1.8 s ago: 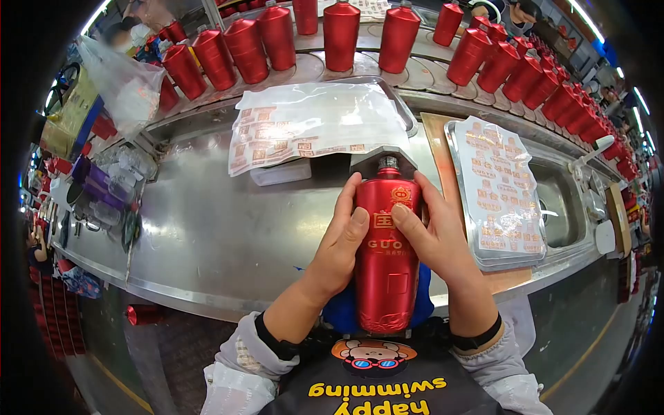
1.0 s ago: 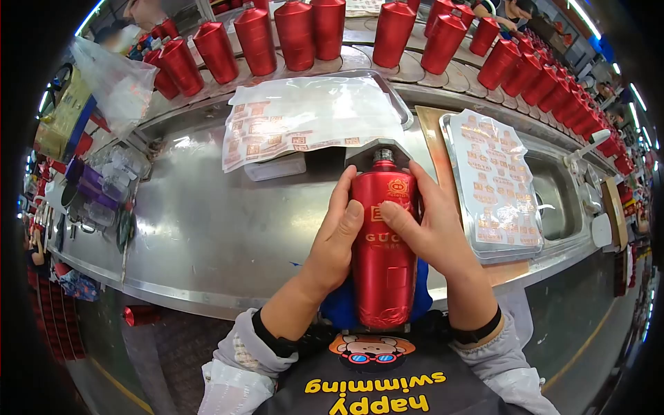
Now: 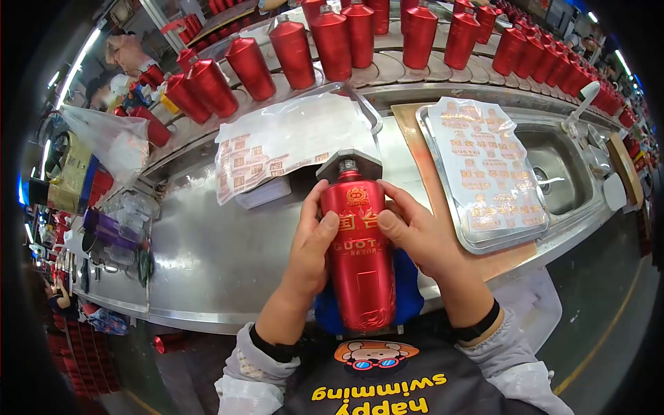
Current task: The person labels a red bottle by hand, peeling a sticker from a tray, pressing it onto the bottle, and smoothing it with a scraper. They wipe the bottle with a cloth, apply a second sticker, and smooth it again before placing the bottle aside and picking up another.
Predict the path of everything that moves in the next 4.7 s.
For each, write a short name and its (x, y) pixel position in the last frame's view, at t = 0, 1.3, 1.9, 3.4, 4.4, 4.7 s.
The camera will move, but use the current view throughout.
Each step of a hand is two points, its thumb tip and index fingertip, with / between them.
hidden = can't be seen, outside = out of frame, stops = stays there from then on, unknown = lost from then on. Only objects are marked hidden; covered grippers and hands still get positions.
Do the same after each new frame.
left hand: (340, 216)/(328, 184) (341, 190)/(338, 171) (334, 207)/(323, 162) (333, 227)/(319, 179) (362, 220)/(331, 181) (358, 253)/(342, 222)
right hand: (375, 218)/(377, 186) (370, 197)/(377, 169) (385, 198)/(376, 184) (388, 216)/(381, 190) (410, 232)/(404, 221) (408, 225)/(402, 214)

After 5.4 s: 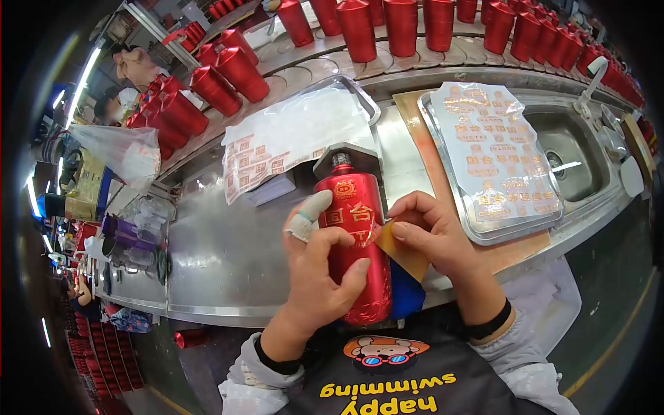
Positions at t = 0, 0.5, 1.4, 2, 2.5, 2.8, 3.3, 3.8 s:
red bottle: (356, 244) (360, 242) (350, 244) (336, 248) stops
yellow scraper card: (405, 250) (411, 230) hidden hidden hidden hidden hidden (382, 217)
large gold GUOTAI lettering sticker: (350, 216) (349, 210) (346, 214) (335, 223) (330, 221) stops
left hand: (356, 257)/(347, 242) (356, 238)/(354, 230) (326, 282)/(322, 266) (382, 298)/(382, 276) (135, 393)/(122, 374) (172, 283)/(200, 257) (178, 285)/(216, 244) (218, 252)/(248, 230)
right hand: (395, 229)/(390, 215) (415, 210)/(408, 197) (406, 191)/(382, 176) (345, 213)/(373, 198) (343, 201)/(358, 193) (343, 201)/(352, 199) (361, 197)/(360, 194) (372, 192)/(367, 179)

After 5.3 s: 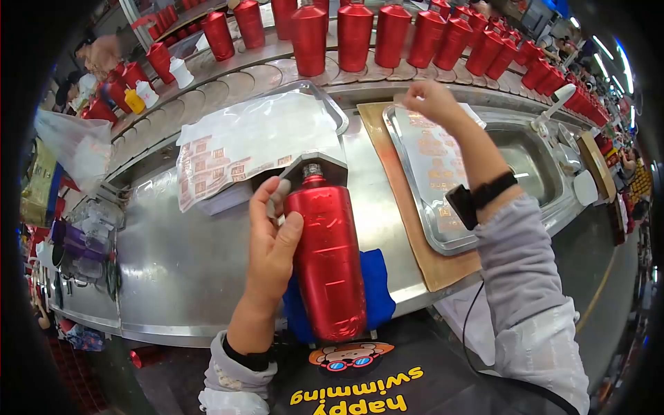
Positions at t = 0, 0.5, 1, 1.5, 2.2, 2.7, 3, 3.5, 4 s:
red bottle: (326, 256) (333, 255) (330, 253) (321, 253) (311, 251) stops
left hand: (296, 213)/(279, 179) (301, 213)/(308, 191) (297, 215)/(318, 196) (280, 209)/(315, 195) (271, 237)/(269, 199) (277, 228)/(263, 193) (283, 217)/(272, 188) (293, 230)/(270, 188) (300, 237)/(268, 187)
right hand: (404, 104)/(411, 104) (400, 113)/(403, 109) (411, 131)/(413, 128) (391, 127)/(395, 119) (316, 214)/(324, 209) (304, 206)/(312, 201) (308, 204)/(316, 198) (326, 200)/(328, 175) (323, 235)/(328, 183)

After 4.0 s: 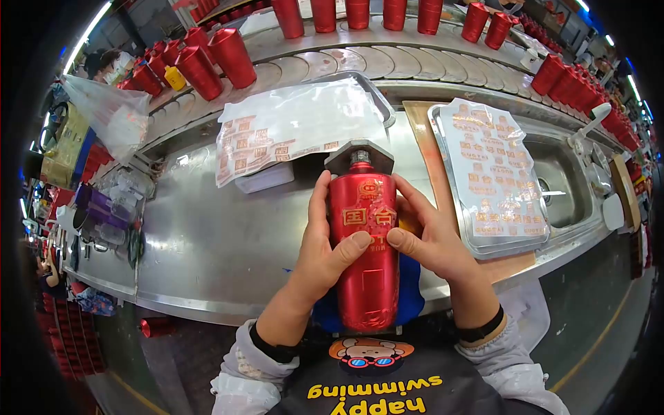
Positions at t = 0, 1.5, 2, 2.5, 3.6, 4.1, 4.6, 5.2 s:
left hand: (367, 233)/(330, 176) (346, 177)/(344, 168) (350, 177)/(343, 167) (340, 181)/(338, 163) (344, 177)/(345, 164) (355, 181)/(346, 165) (352, 180)/(347, 165) (347, 198)/(338, 165)
right hand: (389, 233)/(392, 181) (381, 226)/(385, 175) (378, 226)/(383, 175) (381, 202)/(377, 176) (367, 179)/(363, 171) (376, 180)/(366, 173) (378, 187)/(372, 170) (381, 204)/(377, 176)

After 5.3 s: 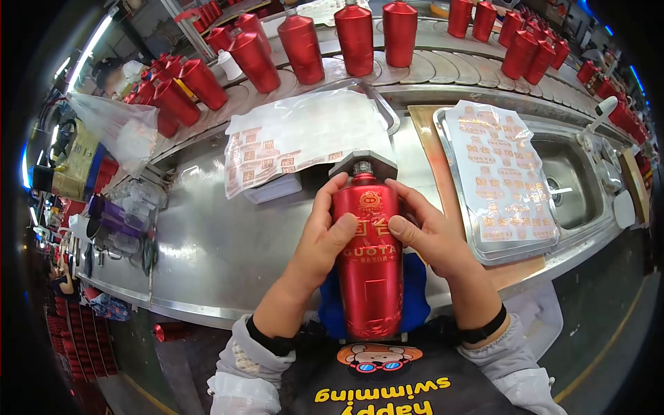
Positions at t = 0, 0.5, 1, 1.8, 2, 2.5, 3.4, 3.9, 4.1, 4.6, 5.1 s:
yellow scraper card: hidden hidden hidden hidden hidden hidden hidden (446, 219) (445, 210) (437, 214) (390, 155)
left hand: (352, 215)/(346, 179) (328, 207)/(343, 178) (330, 212)/(338, 180) (359, 241)/(335, 185) (355, 224)/(343, 185) (355, 219)/(344, 185) (386, 289)/(387, 216) (384, 240)/(394, 191) (386, 259)/(400, 213) (378, 262)/(377, 208) (390, 295)/(398, 239)
right hand: (392, 219)/(387, 188) (373, 228)/(396, 178) (366, 227)/(390, 178) (392, 234)/(397, 191) (392, 221)/(392, 192) (391, 219)/(389, 193) (416, 230)/(414, 202) (444, 209)/(447, 193) (443, 199)/(446, 183) (435, 201)/(439, 185) (384, 166)/(384, 155)

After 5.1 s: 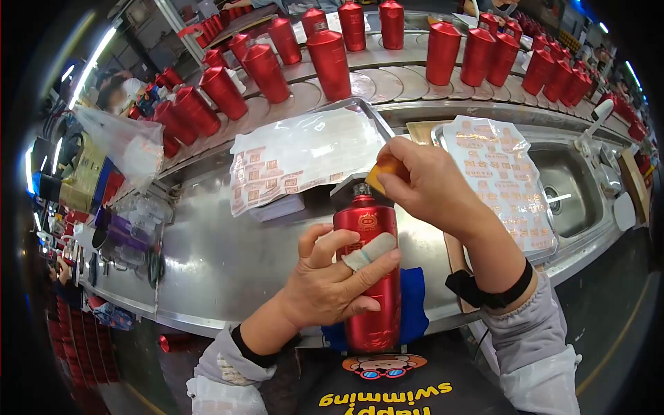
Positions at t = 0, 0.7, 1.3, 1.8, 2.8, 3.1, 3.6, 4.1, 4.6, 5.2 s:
yellow scraper card: (385, 176) (415, 249) (397, 276) (420, 276) (464, 231) (460, 185) hidden hidden hidden hidden
small square gold sticker: hidden hidden hidden hidden hidden (273, 138) (431, 129) (409, 210) (375, 302) (375, 298)
left hand: (386, 306)/(393, 254) (369, 320)/(347, 249) (381, 350)/(355, 271) (372, 339)/(383, 288) (234, 161)/(232, 164) (267, 145)/(266, 144) (357, 206)/(349, 170) (337, 245)/(337, 214) (355, 296)/(329, 240) (379, 314)/(333, 245)
right hand: (379, 187)/(379, 176) (408, 234)/(407, 227) (399, 259)/(397, 248) (424, 261)/(422, 257) (475, 224)/(462, 213) (457, 193)/(449, 169) (431, 134)/(438, 138) (438, 155)/(444, 153) (381, 303)/(391, 296) (387, 311)/(400, 294)

